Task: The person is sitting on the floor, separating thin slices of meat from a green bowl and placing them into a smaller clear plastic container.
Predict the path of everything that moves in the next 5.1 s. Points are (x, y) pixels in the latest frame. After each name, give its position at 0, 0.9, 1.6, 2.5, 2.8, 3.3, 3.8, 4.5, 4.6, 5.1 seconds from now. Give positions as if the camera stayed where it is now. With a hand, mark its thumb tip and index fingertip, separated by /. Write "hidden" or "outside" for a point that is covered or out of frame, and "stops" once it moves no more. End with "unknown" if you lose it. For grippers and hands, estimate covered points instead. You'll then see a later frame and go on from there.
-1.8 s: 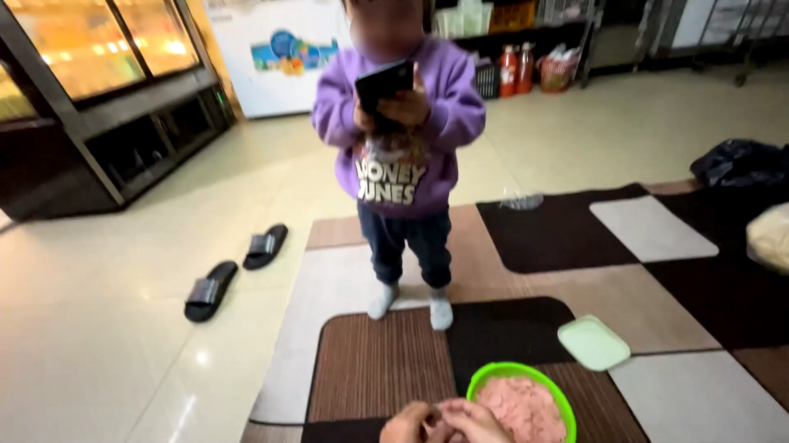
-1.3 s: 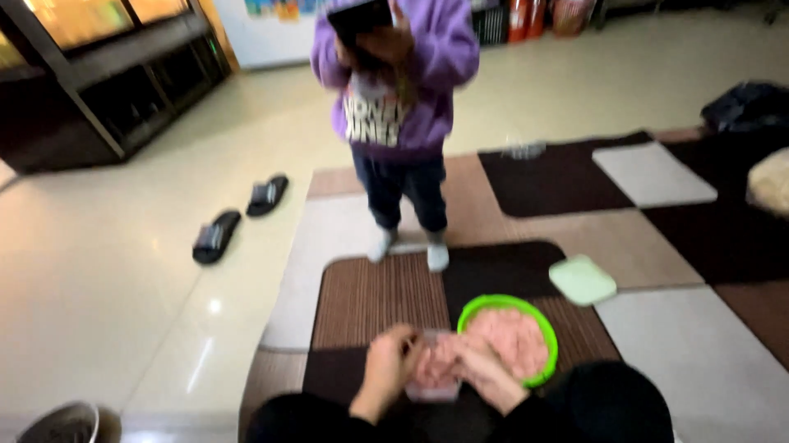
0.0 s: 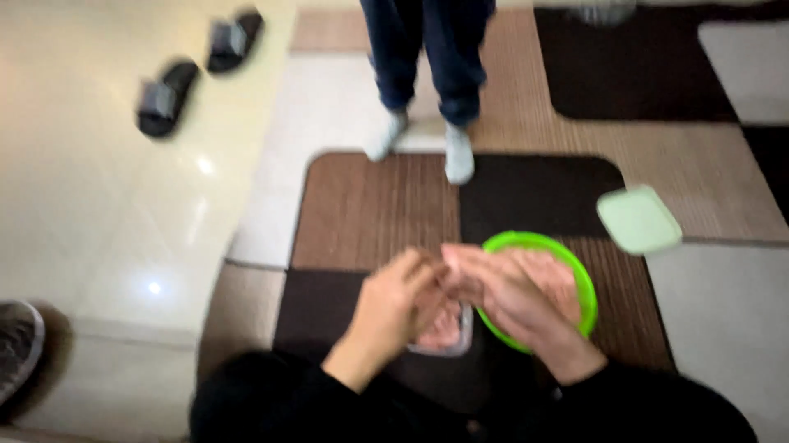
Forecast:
handful of thin pink meat slices: (449, 277) (457, 291) (456, 291) (462, 293) (463, 295) (465, 289) (462, 299) (487, 282) (484, 283) (468, 298)
left hand: (443, 292)/(445, 273) (449, 314)/(449, 299) (431, 282)/(443, 283) (446, 307)/(451, 293) (450, 306)/(449, 298) (448, 302)/(447, 294) (446, 314)/(444, 315) (434, 298)/(438, 282) (430, 298)/(436, 285) (448, 321)/(447, 308)
right hand: (464, 262)/(447, 245) (461, 287)/(446, 271) (463, 286)/(455, 268) (467, 285)/(459, 264) (471, 283)/(458, 265) (461, 295)/(455, 263) (467, 290)/(455, 277) (500, 280)/(485, 272) (496, 284)/(482, 273) (484, 291)/(474, 285)

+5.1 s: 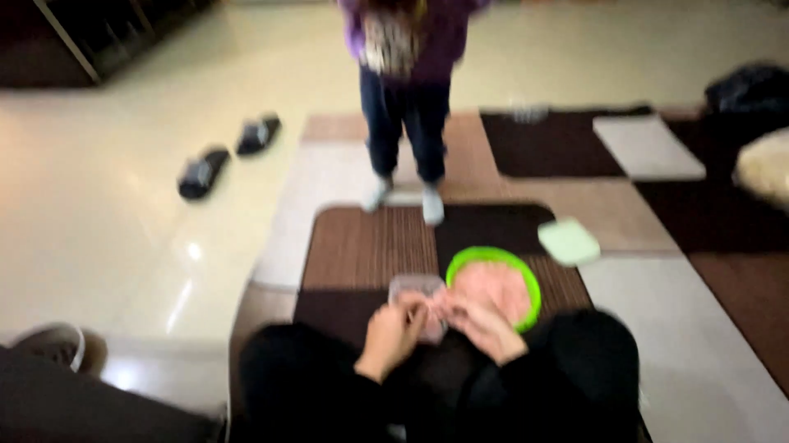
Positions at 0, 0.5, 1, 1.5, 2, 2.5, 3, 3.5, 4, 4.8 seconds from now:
left hand: (422, 314)/(422, 307) (424, 305)/(423, 300) (424, 306)/(423, 291) (436, 309)/(430, 308) (420, 299)/(419, 297) (439, 322)/(436, 295) (428, 301)/(425, 301) (431, 311)/(429, 300) stops
right hand: (450, 300)/(442, 298) (439, 296)/(439, 289) (453, 288)/(443, 278) (442, 303)/(429, 283) (445, 297)/(441, 285) (449, 293)/(443, 283) (445, 296)/(437, 286) (444, 297)/(437, 284) (445, 298)/(438, 286) (438, 303)/(437, 293)

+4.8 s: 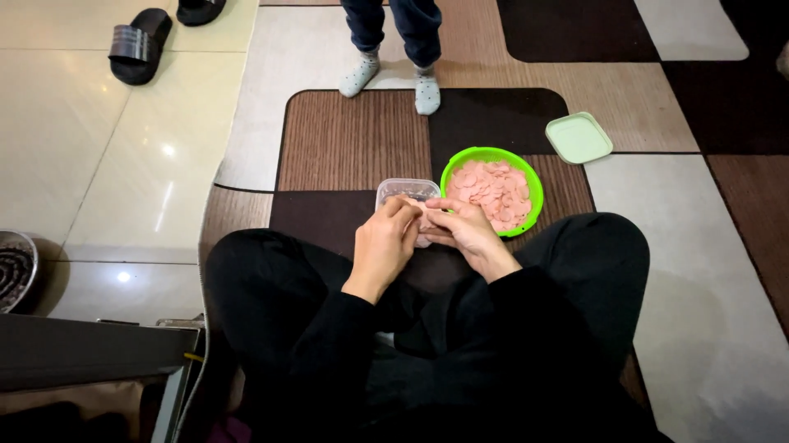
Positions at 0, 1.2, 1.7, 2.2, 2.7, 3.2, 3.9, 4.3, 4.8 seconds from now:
left hand: (417, 224)/(419, 217) (413, 216)/(414, 211) (414, 214)/(413, 214) (414, 225)/(414, 215) (401, 207)/(403, 201) (420, 225)/(420, 216) (390, 198)/(391, 195) (398, 202)/(393, 199) (406, 210)/(406, 200)
right hand: (429, 214)/(428, 203) (443, 209)/(435, 200) (436, 214)/(432, 209) (431, 216)/(425, 210) (436, 213)/(436, 202) (429, 229)/(422, 205) (488, 191)/(485, 180) (474, 226)/(473, 188) (473, 196)/(472, 190)

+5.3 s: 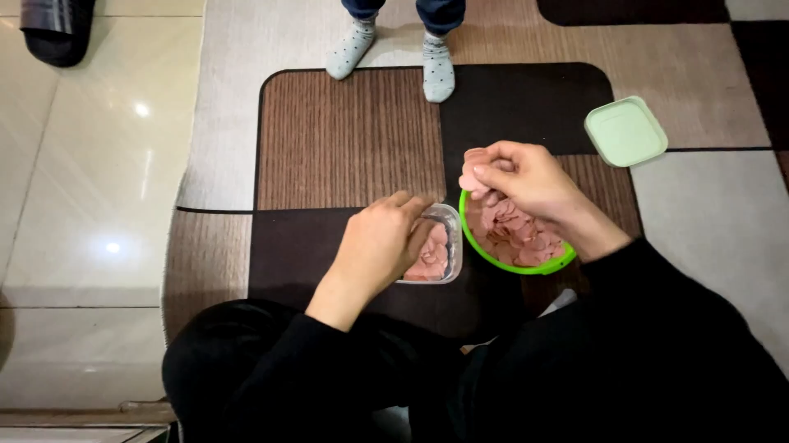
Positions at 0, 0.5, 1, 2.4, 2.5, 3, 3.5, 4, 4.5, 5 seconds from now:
handful of thin pink meat slices: (475, 174) (452, 204) (450, 209) (456, 193) (455, 192) (456, 191) (475, 176) (453, 190) (456, 190) (447, 195)
left hand: (428, 225)/(429, 204) (434, 220)/(431, 213) (414, 200)/(421, 196) (433, 207)/(440, 197) (433, 211)/(439, 205) (431, 203)/(423, 217) (425, 198)/(428, 193) (434, 213)/(429, 198) (429, 205)/(428, 203) (423, 204)/(422, 192)
right hand: (480, 170)/(474, 159) (456, 201)/(449, 206) (453, 198)/(450, 202) (452, 199)/(449, 199) (449, 199)/(446, 199) (443, 193)/(447, 198) (472, 172)/(475, 172) (462, 173)/(449, 182) (457, 183)/(453, 192) (450, 189)/(438, 185)

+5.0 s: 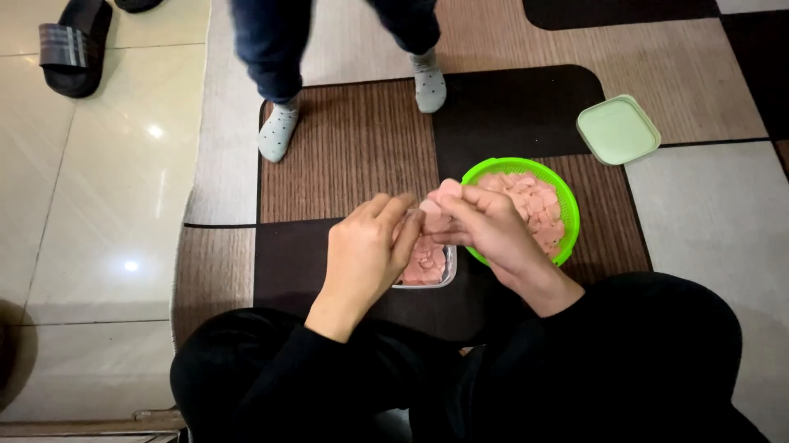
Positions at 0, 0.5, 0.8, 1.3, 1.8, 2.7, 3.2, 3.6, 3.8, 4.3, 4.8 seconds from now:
handful of thin pink meat slices: (439, 206) (433, 217) (435, 216) (447, 205) (447, 201) (448, 200) (448, 195) (462, 188) (455, 194) (445, 188) (459, 183)
left hand: (414, 216)/(413, 204) (418, 222)/(420, 209) (411, 220)/(414, 213) (421, 221)/(422, 206) (426, 225)/(427, 221) (420, 223)/(421, 203) (418, 224)/(420, 220) (410, 218)/(409, 216) (409, 230)/(408, 223) (417, 227)/(413, 222) (414, 218)/(415, 211)
right hand: (443, 199)/(432, 196) (441, 215)/(429, 202) (447, 208)/(436, 197) (453, 195)/(442, 200) (444, 198)/(437, 201) (441, 204)/(442, 198) (433, 208)/(440, 206) (455, 178)/(449, 188) (465, 166)/(450, 189) (448, 176)/(434, 195) (460, 182)/(449, 179)

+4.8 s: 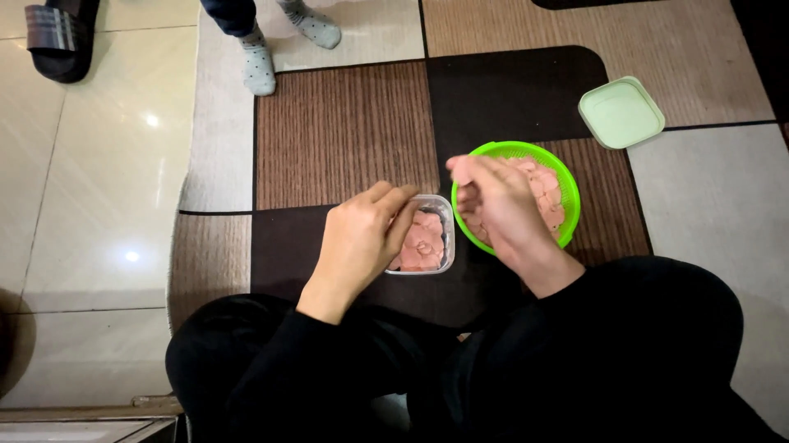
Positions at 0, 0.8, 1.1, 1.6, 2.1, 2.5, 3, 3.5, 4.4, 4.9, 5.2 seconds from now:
handful of thin pink meat slices: (460, 170) (429, 196) (456, 173) (420, 206) (427, 193) (451, 179) (424, 201) hidden hidden hidden hidden
left hand: (414, 205)/(415, 197) (411, 205)/(409, 200) (414, 205)/(410, 209) (407, 202)/(413, 184) (408, 204)/(407, 203) (423, 212)/(421, 211) (413, 204)/(417, 198) (421, 214)/(419, 213) (404, 215)/(404, 203) (406, 225)/(406, 208) (408, 225)/(407, 211)
right hand: (462, 168)/(450, 165) (436, 187)/(427, 196) (466, 168)/(452, 171) (432, 207)/(420, 194) (439, 191)/(428, 181) (461, 172)/(452, 164) (432, 195)/(422, 187) (504, 137)/(494, 126) (504, 190)/(499, 181) (480, 214)/(486, 193) (500, 183)/(506, 174)

